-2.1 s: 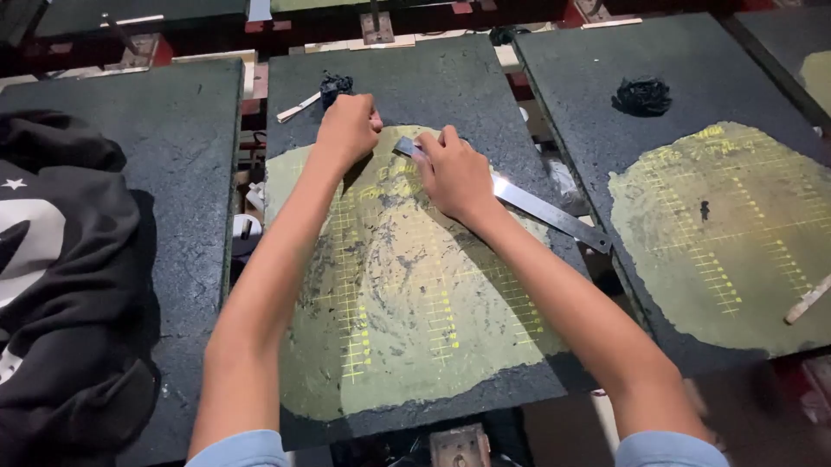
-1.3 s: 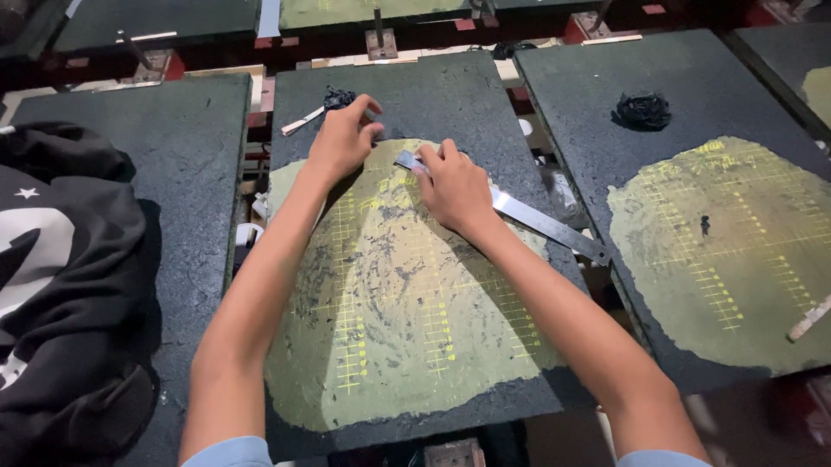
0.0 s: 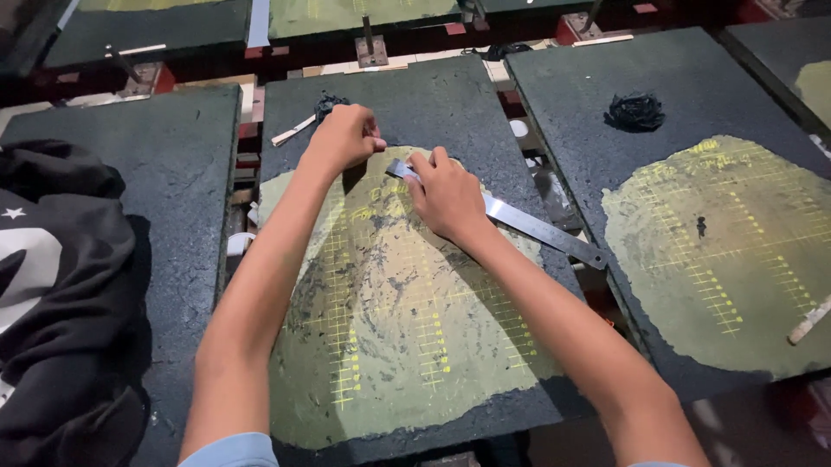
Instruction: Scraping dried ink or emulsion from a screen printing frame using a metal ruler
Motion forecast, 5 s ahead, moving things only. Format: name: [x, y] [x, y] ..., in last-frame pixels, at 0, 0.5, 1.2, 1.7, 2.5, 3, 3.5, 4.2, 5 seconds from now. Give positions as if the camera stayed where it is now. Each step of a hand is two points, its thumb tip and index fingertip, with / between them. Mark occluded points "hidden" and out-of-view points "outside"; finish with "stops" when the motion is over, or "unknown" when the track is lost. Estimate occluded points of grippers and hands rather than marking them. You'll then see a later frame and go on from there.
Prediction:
left hand: [381, 146]/[374, 141] [384, 140]/[364, 136] [371, 151]/[366, 144] [368, 143]/[359, 132] [353, 152]/[349, 148] [353, 149]/[338, 137] [340, 150]/[340, 147] [343, 149]/[333, 137] [337, 154]/[333, 133]

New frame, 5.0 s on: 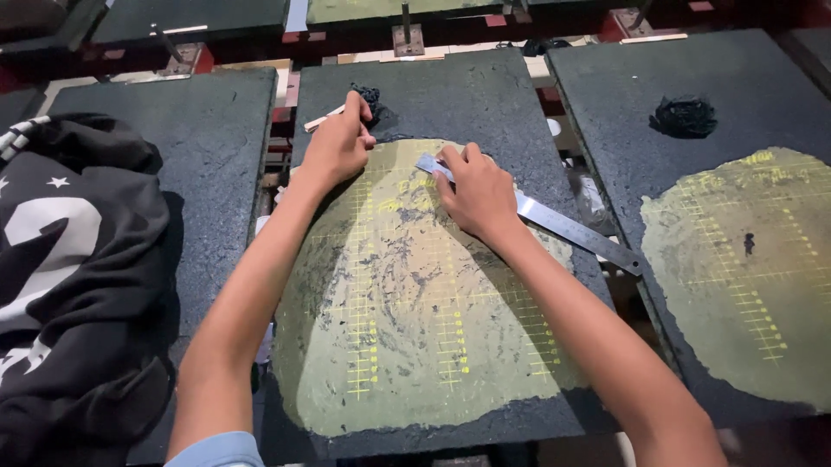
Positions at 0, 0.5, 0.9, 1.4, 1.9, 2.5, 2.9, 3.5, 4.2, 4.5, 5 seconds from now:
thin strip of dried black ink: hidden [379, 139] [381, 141] [372, 141] [363, 124] [398, 140] [406, 141] [436, 134] hidden hidden hidden
left hand: [370, 143]/[367, 122] [361, 131]/[357, 114] [362, 133]/[357, 120] [367, 135]/[359, 114] [346, 109]/[346, 104] [389, 139]/[379, 145] [401, 146]/[367, 138] [453, 112]/[439, 122] [628, 50]/[610, 79] [798, 52]/[827, 30] [406, 81]/[386, 97]

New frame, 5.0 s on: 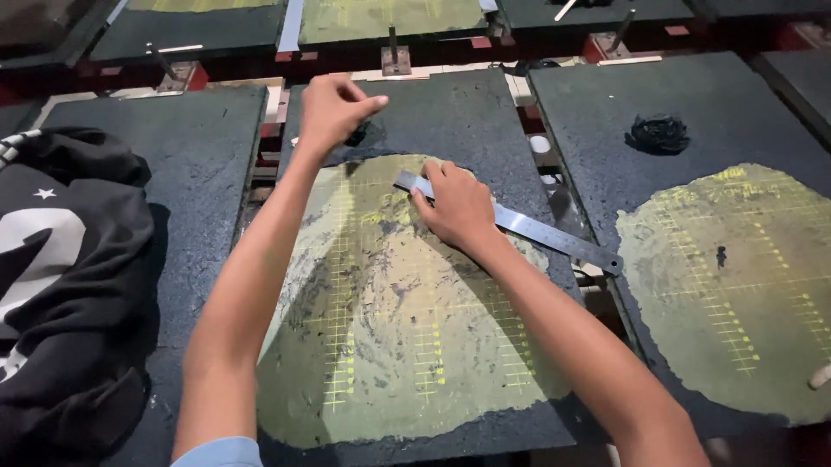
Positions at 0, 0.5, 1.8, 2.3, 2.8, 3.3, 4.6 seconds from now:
left hand: [385, 97]/[365, 111] [361, 103]/[342, 109] [366, 32]/[353, 88] [371, 107]/[357, 72] [345, 85]/[353, 95] [304, 150]/[391, 170] [374, 210]/[363, 195]

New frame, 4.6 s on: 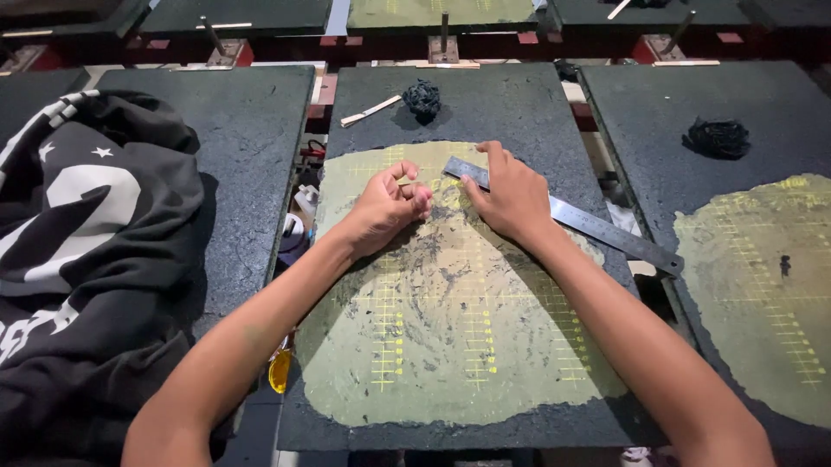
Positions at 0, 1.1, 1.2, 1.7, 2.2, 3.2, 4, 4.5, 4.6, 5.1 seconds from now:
steel ruler: [561, 213] [576, 202] [599, 170] [522, 168] [485, 154] [501, 146] [485, 161] [506, 157] [508, 164] [511, 167]
left hand: [430, 193]/[417, 178] [363, 150]/[362, 142] [373, 154]/[376, 142] [384, 147]/[374, 147] [378, 142]/[371, 143] [379, 140]/[371, 143] [377, 138]/[370, 141] [374, 133]/[371, 136] [374, 132]/[370, 134] [375, 152]/[370, 137]
right hand: [464, 182]/[481, 152] [450, 209]/[452, 206] [446, 200]/[447, 197] [405, 168]/[410, 165] [386, 161]/[389, 161] [395, 156]/[396, 158] [388, 157]/[389, 157] [415, 152]/[416, 150] stops

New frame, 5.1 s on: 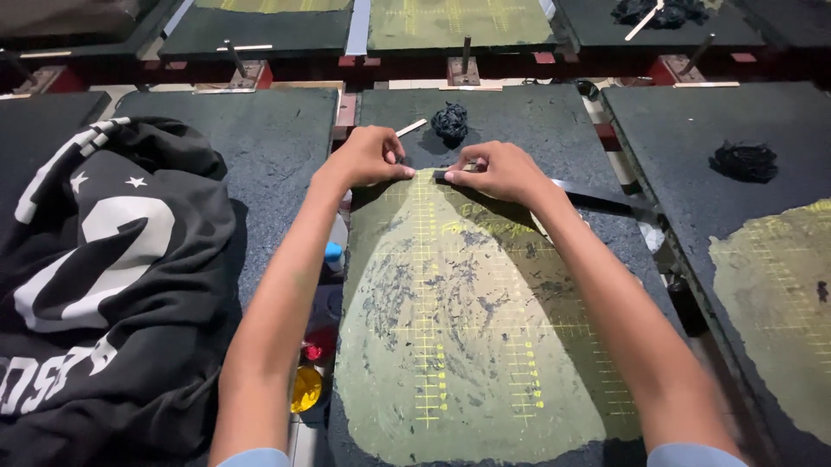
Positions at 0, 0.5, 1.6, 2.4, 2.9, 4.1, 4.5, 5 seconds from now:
left hand: [407, 175]/[401, 160] [403, 166]/[396, 164] [396, 174]/[392, 171] [392, 149]/[387, 145] [397, 170]/[389, 176] [391, 169]/[389, 172] [386, 147]/[377, 143] [374, 140]/[372, 132]

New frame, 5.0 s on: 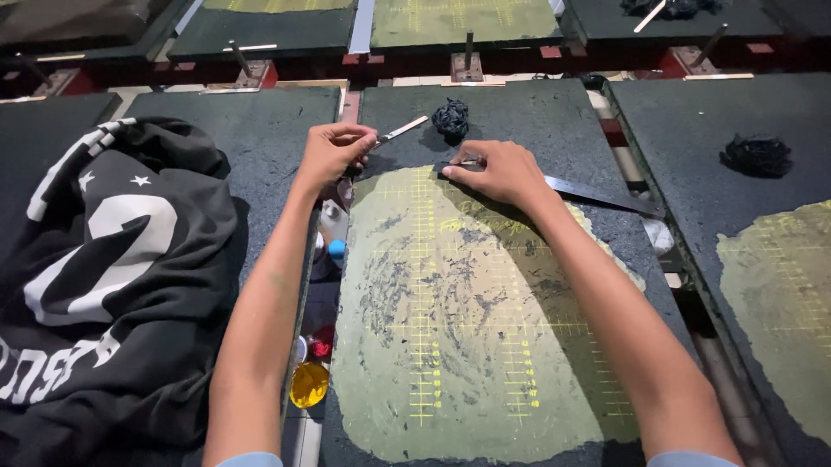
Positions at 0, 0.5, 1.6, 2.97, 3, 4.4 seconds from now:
left hand: [372, 138]/[371, 130] [370, 144]/[371, 125] [365, 120]/[363, 146] [379, 154]/[369, 140] [379, 155]/[370, 139] [358, 132]/[363, 148]

